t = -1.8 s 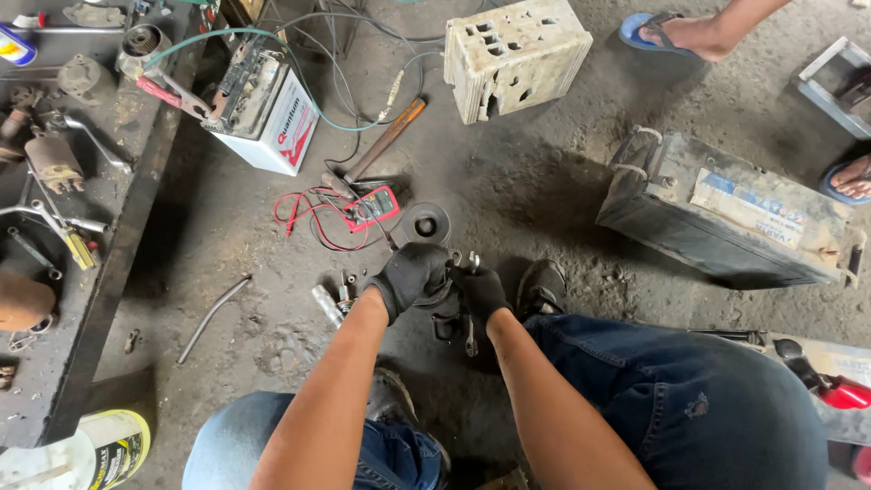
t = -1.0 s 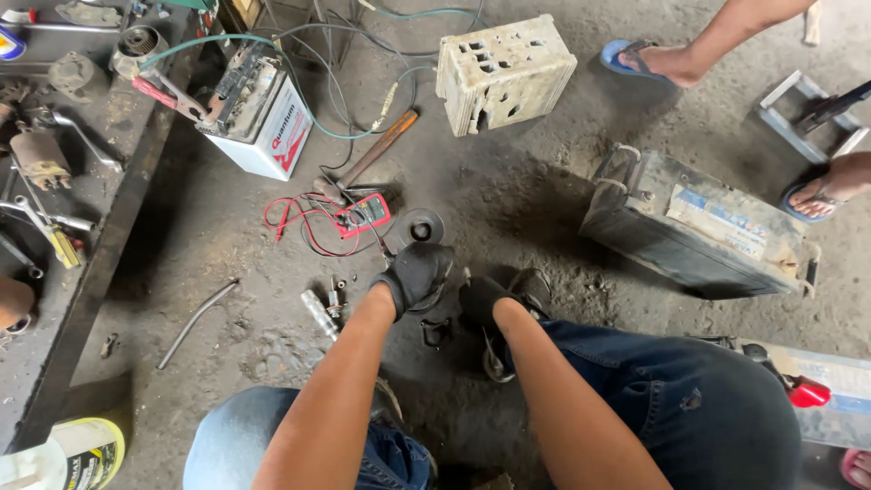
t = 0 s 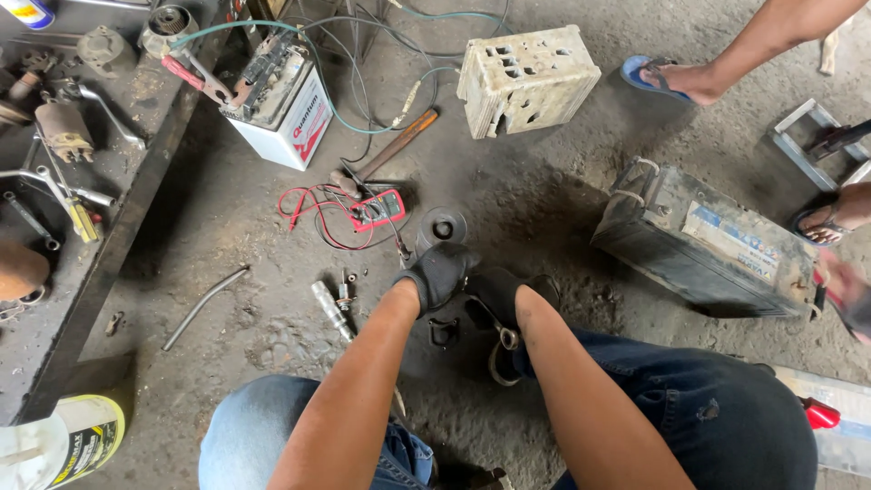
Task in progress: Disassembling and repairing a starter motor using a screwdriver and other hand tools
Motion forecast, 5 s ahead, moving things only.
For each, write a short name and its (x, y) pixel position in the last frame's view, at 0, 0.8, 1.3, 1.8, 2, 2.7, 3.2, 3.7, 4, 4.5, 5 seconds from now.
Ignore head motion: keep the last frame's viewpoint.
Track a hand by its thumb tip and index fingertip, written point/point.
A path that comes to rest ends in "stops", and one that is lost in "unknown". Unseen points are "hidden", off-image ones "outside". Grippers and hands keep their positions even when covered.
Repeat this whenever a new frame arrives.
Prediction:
steel combination wrench: (490, 313) (448, 311) (449, 306) (473, 325) (477, 326) (445, 308) (469, 323) (482, 315) (473, 335) (461, 314) (474, 331)
left hand: (472, 278)/(472, 270) (478, 267)/(468, 270) (474, 259)/(465, 265) (463, 269)/(459, 263) (461, 265)/(458, 266) (471, 246)/(461, 260) (471, 261)/(468, 258) (476, 250)/(469, 266) (471, 258)/(464, 263) (471, 247)/(461, 260) (464, 252)/(462, 260)
right hand: (458, 298)/(460, 291) (445, 308)/(453, 301) (448, 323)/(460, 290) (462, 306)/(458, 302) (465, 280)/(464, 283) (433, 305)/(428, 295) (463, 271)/(445, 277) (446, 295)/(444, 294) (445, 299)/(457, 300) (453, 313)/(445, 291) (463, 304)/(468, 304)

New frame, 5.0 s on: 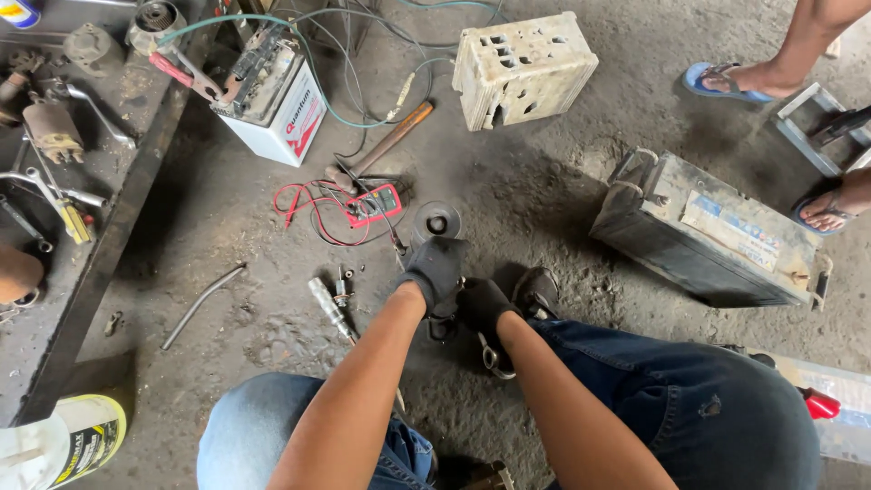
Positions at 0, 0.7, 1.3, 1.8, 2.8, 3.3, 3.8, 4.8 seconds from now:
steel combination wrench: (478, 327) (466, 305) (467, 313) (481, 321) (451, 336) (449, 318) (464, 321) (483, 320)
left hand: (466, 249)/(465, 257) (468, 248)/(459, 257) (467, 271)/(455, 261) (469, 275)/(456, 270) (469, 285)/(452, 290) (474, 260)/(465, 279) (460, 272)/(453, 272) (467, 259)/(460, 268)
right hand: (466, 299)/(472, 300) (441, 298)/(436, 307) (438, 290)/(439, 295) (462, 279)/(461, 289) (442, 308)/(449, 307) (445, 312)/(449, 312) (457, 295)/(463, 286) (465, 246)/(456, 256)

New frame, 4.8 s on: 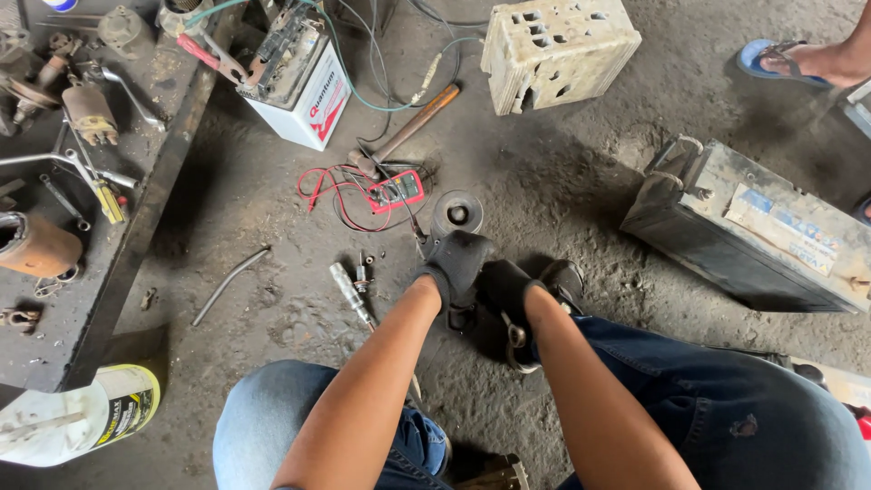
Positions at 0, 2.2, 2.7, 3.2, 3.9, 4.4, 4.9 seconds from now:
steel combination wrench: (505, 316) (475, 311) (485, 314) (502, 311) (501, 315) (485, 322) (471, 293)
right hand: (489, 239)/(479, 249) (468, 278)/(462, 263) (473, 284)/(479, 271) (488, 274)/(488, 266) (476, 255)/(480, 260) (473, 252)/(466, 270) (480, 250)/(472, 264)

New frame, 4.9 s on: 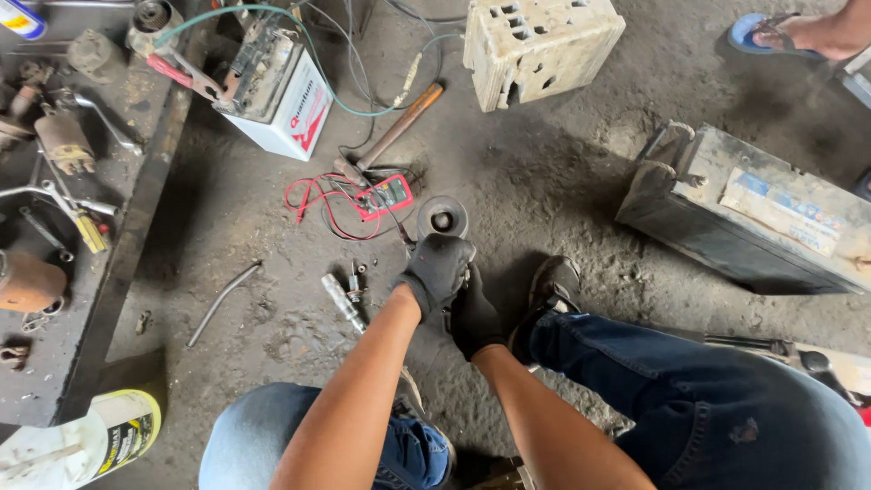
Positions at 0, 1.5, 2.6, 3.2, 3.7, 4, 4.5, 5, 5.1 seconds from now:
steel combination wrench: (463, 299) hidden (490, 336) (456, 301) (483, 332) (487, 333) (478, 340) (475, 326) (479, 331)
right hand: (467, 256)/(462, 270) (457, 285)/(463, 263) (468, 316)/(478, 305) (456, 306)/(469, 264) (461, 288)/(461, 269) (457, 295)/(463, 269) (454, 311)/(472, 268) (445, 307)/(470, 293) (448, 301)/(472, 287)

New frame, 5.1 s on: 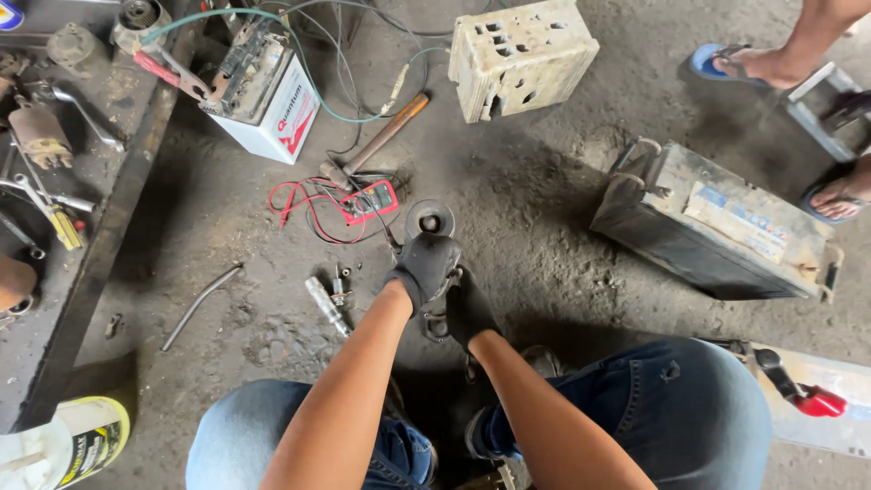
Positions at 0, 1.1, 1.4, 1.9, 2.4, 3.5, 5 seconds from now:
right hand: (434, 300)/(458, 287) (426, 316)/(437, 311) (436, 307)/(444, 303) (446, 276)/(450, 274) (437, 311)/(437, 307) (454, 297)/(446, 293) (452, 334)/(455, 327)

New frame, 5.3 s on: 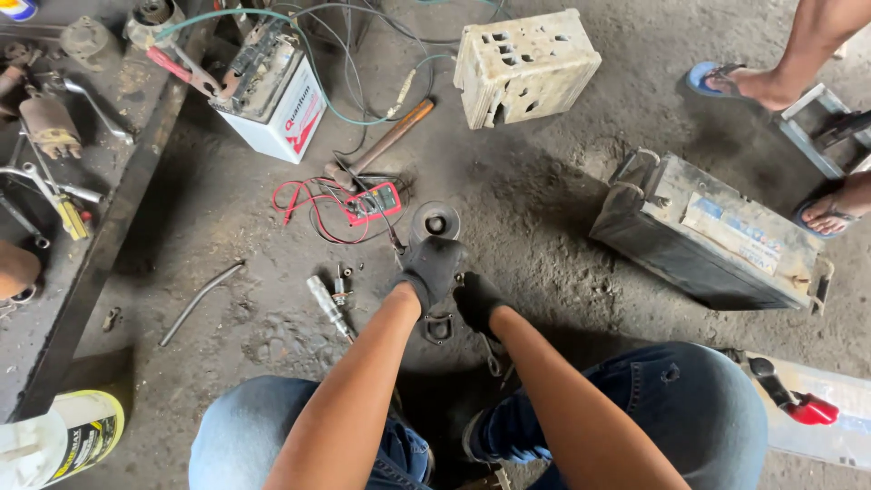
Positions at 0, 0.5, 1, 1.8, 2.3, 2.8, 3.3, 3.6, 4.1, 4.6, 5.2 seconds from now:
steel combination wrench: (482, 332) (485, 328) (485, 327) (485, 325) (469, 349) (470, 337) (488, 321) (483, 321) (491, 336) (500, 352) (525, 238)
starter motor metal housing: (438, 275) (441, 274) (442, 272) (438, 275) (441, 274) (440, 274) (439, 275) (441, 276) (440, 273) (447, 276) (457, 279)
right hand: (470, 308)/(475, 302) (467, 294)/(472, 289) (446, 334)/(451, 330) (465, 288)/(472, 285) (448, 321)/(456, 318) (455, 315)/(463, 314) (468, 279)/(476, 280) (461, 277)/(469, 279) (439, 320)/(447, 322) (475, 315)/(480, 299) (527, 243)/(531, 235)

